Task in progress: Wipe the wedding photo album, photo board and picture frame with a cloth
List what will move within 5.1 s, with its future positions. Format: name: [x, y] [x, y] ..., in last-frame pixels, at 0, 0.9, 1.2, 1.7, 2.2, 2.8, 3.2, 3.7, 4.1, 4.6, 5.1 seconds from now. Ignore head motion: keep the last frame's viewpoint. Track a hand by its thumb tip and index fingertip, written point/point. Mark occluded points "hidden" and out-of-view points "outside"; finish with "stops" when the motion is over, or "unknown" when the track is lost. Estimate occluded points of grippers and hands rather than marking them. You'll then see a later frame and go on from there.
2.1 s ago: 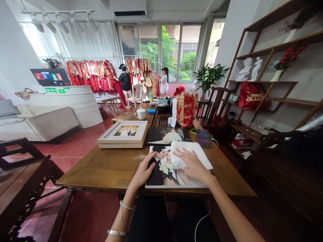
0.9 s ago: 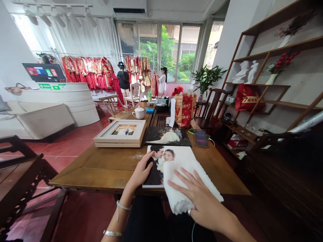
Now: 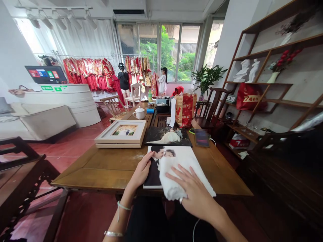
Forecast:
white cloth: [184, 177] [190, 166] [169, 147] [186, 149] [186, 179] [181, 158] [183, 166] [181, 167] [186, 159] [181, 177] [185, 151]
left hand: [151, 161]/[155, 153] [156, 166]/[156, 152] [158, 166]/[160, 156] [158, 165]/[160, 155] [157, 166]/[159, 155] stops
right hand: [188, 200]/[165, 175] [185, 175]/[176, 161] [162, 151]/[162, 150] [179, 154]/[176, 145] [192, 202]/[169, 176] [182, 173]/[168, 157] [189, 184]/[170, 167] [184, 187]/[165, 167] [183, 173]/[172, 157] [185, 196]/[164, 173] [177, 162]/[172, 149]

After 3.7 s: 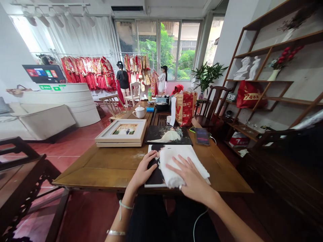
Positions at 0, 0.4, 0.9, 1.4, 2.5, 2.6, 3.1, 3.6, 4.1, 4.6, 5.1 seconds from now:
white cloth: [182, 166] [187, 158] [182, 176] [186, 149] [170, 187] [174, 191] [189, 154] [168, 145] [190, 180] [188, 148] [192, 174]
right hand: [186, 185]/[166, 166] [184, 171]/[173, 155] [186, 195]/[165, 172] [178, 161]/[173, 148] [159, 208]/[151, 177] [168, 216]/[152, 185] [178, 155]/[177, 149] [162, 150]/[162, 145] [192, 200]/[172, 176] [177, 156]/[173, 144] [192, 194]/[173, 172]

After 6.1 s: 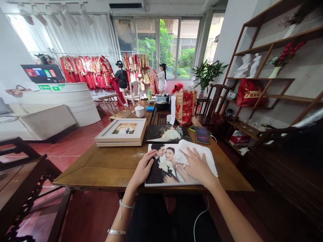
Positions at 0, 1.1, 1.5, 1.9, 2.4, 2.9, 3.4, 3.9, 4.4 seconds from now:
white cloth: [196, 158] [176, 148] [179, 149] [190, 151] [182, 174] [173, 157] [199, 162] [177, 170] [188, 148]
left hand: [154, 158]/[159, 152] [159, 163]/[161, 154] [158, 163]/[161, 154] [155, 160]/[159, 153] [154, 160]/[159, 152] stops
right hand: [182, 165]/[179, 151] [165, 153]/[163, 146] [170, 151]/[165, 144] [180, 157]/[178, 147] [181, 195]/[165, 175] [167, 174]/[159, 156] [190, 172]/[181, 157] [175, 190]/[160, 169] [183, 160]/[174, 147]

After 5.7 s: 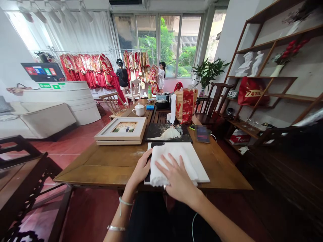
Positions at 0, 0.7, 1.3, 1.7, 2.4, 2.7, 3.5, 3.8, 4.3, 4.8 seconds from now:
white cloth: [173, 165] [187, 147] [186, 173] [169, 174] [200, 168] [174, 171] [176, 165] [190, 157] [176, 159] [189, 152]
right hand: [168, 184]/[156, 162] [177, 157]/[173, 144] [188, 196]/[168, 172] [159, 191]/[154, 167] [190, 176]/[183, 158] [169, 191]/[157, 168] [173, 182]/[159, 163] [183, 166]/[174, 152] [170, 175]/[159, 158] [179, 157]/[176, 150]

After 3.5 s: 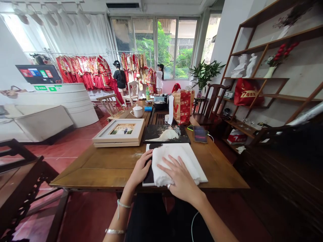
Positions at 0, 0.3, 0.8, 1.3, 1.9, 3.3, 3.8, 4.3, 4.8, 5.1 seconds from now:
white cloth: [175, 165] [188, 157] [174, 160] [187, 152] [163, 143] [171, 154] [176, 159] [179, 170] [190, 151] [175, 165]
right hand: [172, 182]/[158, 164] [181, 167]/[172, 153] [169, 176]/[158, 159] [177, 158]/[174, 151] [157, 147]/[158, 147] [162, 167]/[154, 150] [169, 172]/[161, 154] [175, 190]/[159, 168] [180, 158]/[175, 146] [170, 181]/[158, 161]

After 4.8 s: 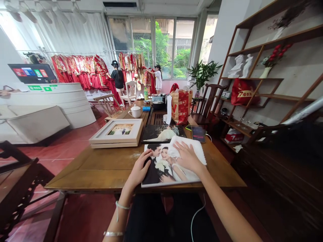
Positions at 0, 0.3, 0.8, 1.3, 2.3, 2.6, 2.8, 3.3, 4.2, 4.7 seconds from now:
white cloth: [187, 151] [172, 165] [184, 155] [173, 182] [190, 171] [186, 158] [181, 145] [189, 175] [182, 178] [169, 147]
right hand: [178, 159]/[173, 146] [167, 182]/[155, 162] [177, 165]/[169, 151] [178, 208]/[154, 180] [191, 188]/[172, 168] [182, 171]/[170, 155] [176, 155]/[168, 143] [189, 192]/[170, 171] [184, 198]/[162, 174] [162, 159]/[157, 146]

